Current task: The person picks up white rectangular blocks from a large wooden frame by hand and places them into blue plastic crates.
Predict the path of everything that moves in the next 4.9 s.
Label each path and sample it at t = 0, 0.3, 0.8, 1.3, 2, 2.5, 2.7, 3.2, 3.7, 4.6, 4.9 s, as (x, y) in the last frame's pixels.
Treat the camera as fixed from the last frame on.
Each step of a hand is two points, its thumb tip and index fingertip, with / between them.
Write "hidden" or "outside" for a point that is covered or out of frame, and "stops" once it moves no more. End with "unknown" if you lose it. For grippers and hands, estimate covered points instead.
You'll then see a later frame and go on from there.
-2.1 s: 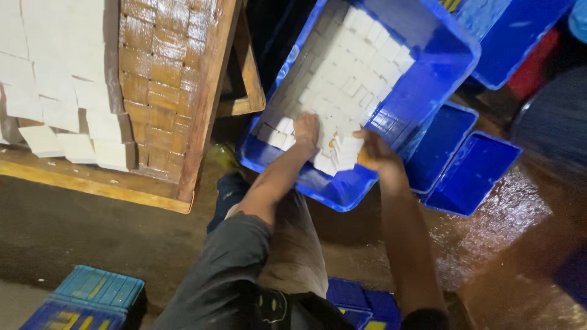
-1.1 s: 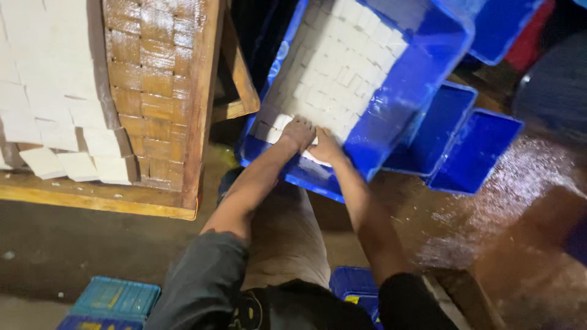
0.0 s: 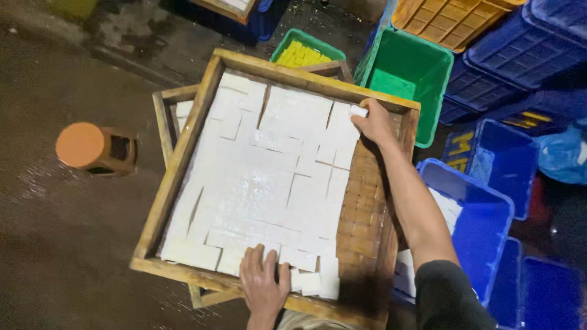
small stack of white tofu blocks: (358, 112) (353, 130) (403, 136) (435, 248) (437, 240) hidden hidden hidden hidden hidden hidden
stack of white tofu blocks: hidden hidden hidden hidden hidden (350, 137) (350, 137) (351, 142) (342, 167) (312, 206) (324, 195)
left hand: (284, 265)/(271, 251) (283, 265)/(273, 251) (279, 259)/(267, 248) (243, 246)/(236, 244) (245, 243)/(239, 240) (270, 254)/(262, 249) (271, 253)/(265, 249) (289, 243)/(281, 234) (341, 158)/(347, 154) (311, 207)/(308, 195) (298, 188)/(313, 182)
right hand: (354, 116)/(363, 104) (353, 130)/(357, 118) (415, 138)/(405, 126) (432, 252)/(431, 245) (433, 240)/(433, 241) (383, 148)/(382, 140) (355, 132)/(356, 120) (350, 145)/(348, 134) (352, 150)/(350, 144) (351, 172)/(341, 168) (331, 191)/(325, 179)

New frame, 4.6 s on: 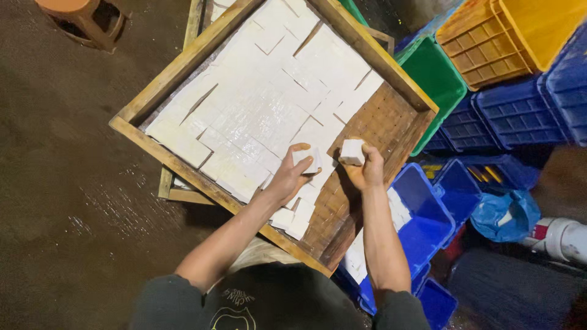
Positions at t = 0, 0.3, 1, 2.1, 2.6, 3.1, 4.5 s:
stack of white tofu blocks: (306, 160) (323, 155) (261, 178) (400, 259) (365, 228) (346, 207) hidden
left hand: (310, 159)/(310, 148) (304, 137)/(319, 137) (243, 162)/(267, 159) (394, 239)/(401, 235) (363, 254)/(367, 261) (372, 290)/(371, 283) (306, 195)/(307, 179)
right hand: (360, 144)/(350, 137) (339, 151)/(337, 138) (321, 169)/(325, 155) (417, 280)/(426, 258) (372, 212)/(360, 219) (349, 215)/(356, 208) (316, 201)/(320, 187)

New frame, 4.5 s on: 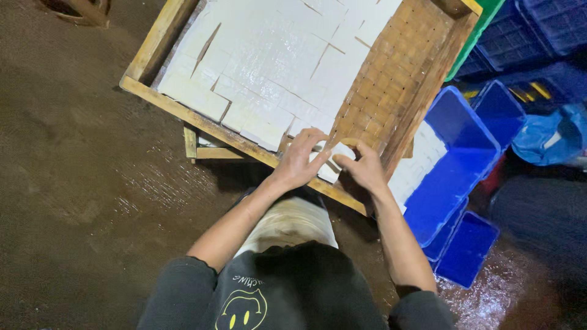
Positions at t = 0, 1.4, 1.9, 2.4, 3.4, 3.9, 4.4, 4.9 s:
stack of white tofu blocks: (336, 157) (318, 116) (283, 92) (292, 90) (319, 146) (409, 203) (420, 193) (405, 185)
stack of white tofu blocks: hidden (393, 9) (394, 11) (378, 27) (464, 75) (389, 183) (380, 175) (380, 175)
left hand: (327, 154)/(326, 137) (304, 100)/(318, 100) (268, 73)/(281, 76) (279, 71)/(295, 75) (304, 139)/(321, 124) (401, 198)/(402, 187) (428, 196)/(419, 180) (441, 212)/(438, 189)
right hand: (338, 159)/(340, 145) (397, 17)/(405, 14) (390, 12)/(400, 3) (372, 34)/(380, 21) (489, 79)/(472, 64) (388, 176)/(384, 171) (415, 170)/(405, 161) (407, 177)/(401, 173)

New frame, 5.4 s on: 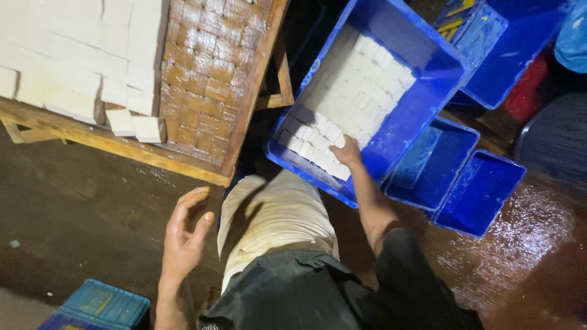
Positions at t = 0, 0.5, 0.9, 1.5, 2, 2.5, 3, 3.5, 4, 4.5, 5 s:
small stack of white tofu blocks: hidden hidden outside (363, 51) (357, 135) hidden hidden hidden hidden hidden hidden
stack of white tofu blocks: hidden hidden hidden hidden hidden hidden outside (171, 8) (137, 15) (66, 73) (103, 58)
left hand: (207, 213)/(202, 192) (151, 130)/(151, 117) (182, 161)/(183, 151) (138, 149)/(130, 129) (119, 113)/(115, 101) (163, 114)/(167, 91) (164, 158)/(173, 131) (99, 92)/(93, 75) (121, 26)/(125, 5) (54, 67)/(74, 53) (101, 54)/(113, 42)
right hand: (329, 144)/(341, 132) (332, 57)/(332, 52) outside (363, 52)/(363, 38) (355, 132)/(362, 131) (382, 96)/(378, 93) outside (171, 3)/outside (155, 12)/outside (161, 45)/(166, 23) (141, 57)/(148, 39)

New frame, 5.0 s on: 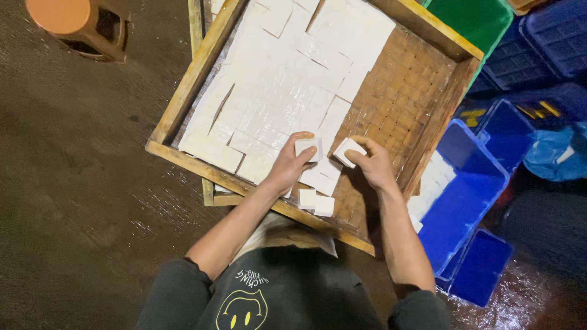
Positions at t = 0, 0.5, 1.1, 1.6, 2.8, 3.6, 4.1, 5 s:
stack of white tofu blocks: (308, 149) (303, 171) (292, 157) (337, 170) (360, 178) hidden hidden hidden
small stack of white tofu blocks: hidden hidden (322, 187) (379, 182) hidden hidden hidden hidden
stack of white tofu blocks: hidden hidden hidden hidden hidden (368, 26) (372, 38) (320, 68)
left hand: (312, 148)/(313, 138) (292, 154)/(311, 151) (275, 143)/(299, 138) (326, 153)/(345, 152) (383, 245)/(381, 236) (312, 224)/(325, 214) (312, 227)/(324, 232) (304, 52)/(323, 60)
right hand: (343, 155)/(344, 141) (329, 170)/(334, 154) (317, 193)/(324, 174) (390, 183)/(378, 171) (363, 173)/(364, 169) (372, 56)/(379, 46) (367, 43)/(375, 33) (348, 37)/(351, 28)

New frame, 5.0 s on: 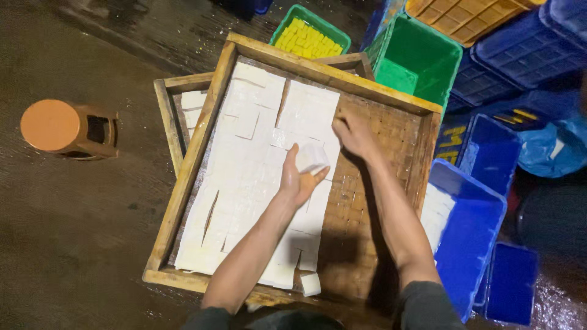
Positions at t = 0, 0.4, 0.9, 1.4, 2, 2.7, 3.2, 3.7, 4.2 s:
stack of white tofu blocks: (312, 157) (289, 196) (267, 219) (268, 239) (394, 289) (413, 329) outside (456, 323) (416, 254)
stack of white tofu blocks: hidden (342, 142) (339, 151) (328, 171) (465, 244) (394, 240) (379, 232) (380, 228) (401, 226)
left hand: (294, 144)/(313, 145) (278, 188)/(293, 176) (243, 213)/(269, 201) (245, 233)/(272, 219) (370, 279)/(390, 265) outside/(404, 308) outside/(420, 311) (439, 319)/(443, 305) (457, 282)/(433, 256)
right hand: (332, 123)/(334, 114) (342, 137)/(343, 125) (335, 156)/(336, 142) (327, 175)/(330, 157) (481, 248)/(465, 233) (393, 238)/(400, 230) (387, 241)/(387, 227) (383, 232)/(382, 218) (424, 246)/(407, 240)

